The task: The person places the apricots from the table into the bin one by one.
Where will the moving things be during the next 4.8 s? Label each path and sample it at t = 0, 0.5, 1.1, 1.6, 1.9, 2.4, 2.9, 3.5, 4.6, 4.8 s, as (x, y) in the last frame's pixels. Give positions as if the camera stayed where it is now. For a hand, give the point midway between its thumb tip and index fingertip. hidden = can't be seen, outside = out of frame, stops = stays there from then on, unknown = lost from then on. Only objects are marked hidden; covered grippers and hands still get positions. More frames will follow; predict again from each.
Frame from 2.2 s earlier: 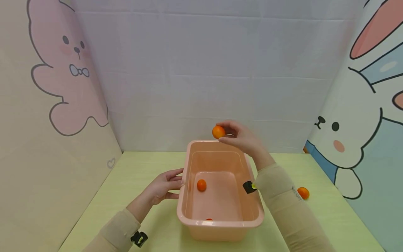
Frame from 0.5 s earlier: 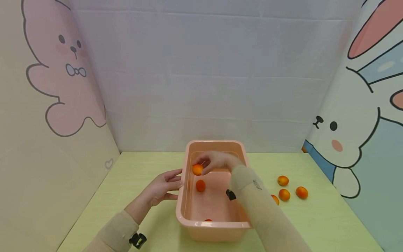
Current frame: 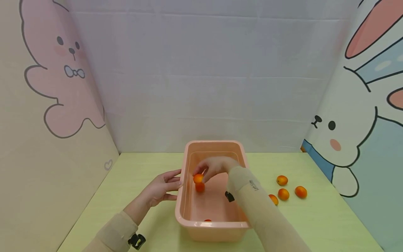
orange apricot: (198, 179) (200, 203) stops
orange apricot: (300, 192) (300, 192) (300, 192) (300, 192) (300, 192) (300, 192) (300, 192) (301, 192) (288, 169) (275, 156)
right hand: (196, 180) (195, 172) (219, 157) (242, 159) (254, 166) (281, 175) (299, 179) (301, 187) (286, 167) (273, 155)

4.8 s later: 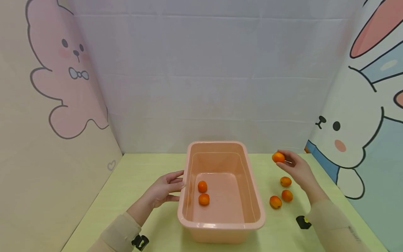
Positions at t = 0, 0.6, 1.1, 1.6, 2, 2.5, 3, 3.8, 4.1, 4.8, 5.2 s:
orange apricot: (278, 157) (238, 134) (213, 134) (206, 144) (206, 149) (210, 156) (218, 175) stops
right hand: (277, 156) (237, 134) (211, 134) (203, 145) (203, 150) (207, 157) (208, 155) (227, 133) (246, 136) (276, 164) (284, 177)

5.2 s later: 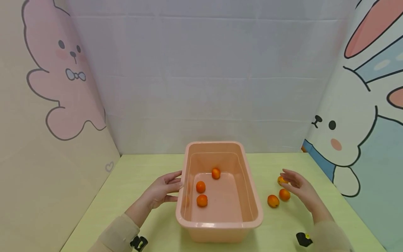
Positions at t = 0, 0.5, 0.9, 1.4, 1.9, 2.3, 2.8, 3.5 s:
orange apricot: (285, 195) (285, 195) (285, 195) (286, 192) (280, 176) (267, 156) (241, 136) (210, 137)
right hand: (281, 176) (283, 189) (282, 191) (283, 191) (278, 174) (266, 154) (241, 135) (208, 137)

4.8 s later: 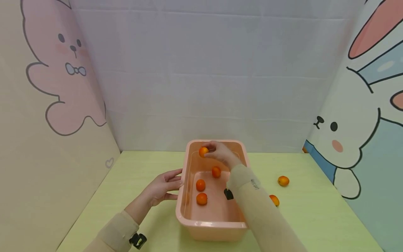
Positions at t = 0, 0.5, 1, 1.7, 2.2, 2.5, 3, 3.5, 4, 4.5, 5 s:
orange apricot: (203, 152) (201, 176) stops
orange apricot: (275, 200) (275, 200) (275, 200) (275, 200) (275, 200) (275, 200) (275, 200) (275, 200) (273, 201) (271, 190) (264, 154)
right hand: (201, 151) (203, 151) (207, 139) (244, 138) (261, 156) (266, 167) (273, 185) (273, 193) (269, 199) (268, 188) (262, 153)

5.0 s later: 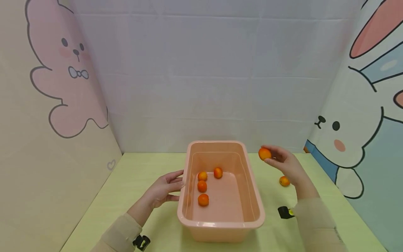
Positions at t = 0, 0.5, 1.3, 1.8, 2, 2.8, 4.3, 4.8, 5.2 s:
orange apricot: (264, 154) (243, 125) (204, 140) (202, 153) (204, 159) (211, 177) stops
right hand: (263, 153) (241, 125) (202, 141) (201, 153) (202, 160) (206, 163) (264, 155) (280, 166) (283, 173)

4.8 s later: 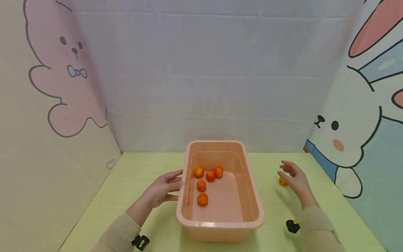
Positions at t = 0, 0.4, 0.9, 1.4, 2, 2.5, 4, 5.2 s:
yellow-orange apricot: (283, 181) (283, 181) (283, 181) (284, 180) (283, 174) (272, 152) (203, 140) (213, 170)
right hand: (279, 166) (282, 173) (283, 177) (281, 179) (281, 172) (271, 150) (200, 141) (211, 172)

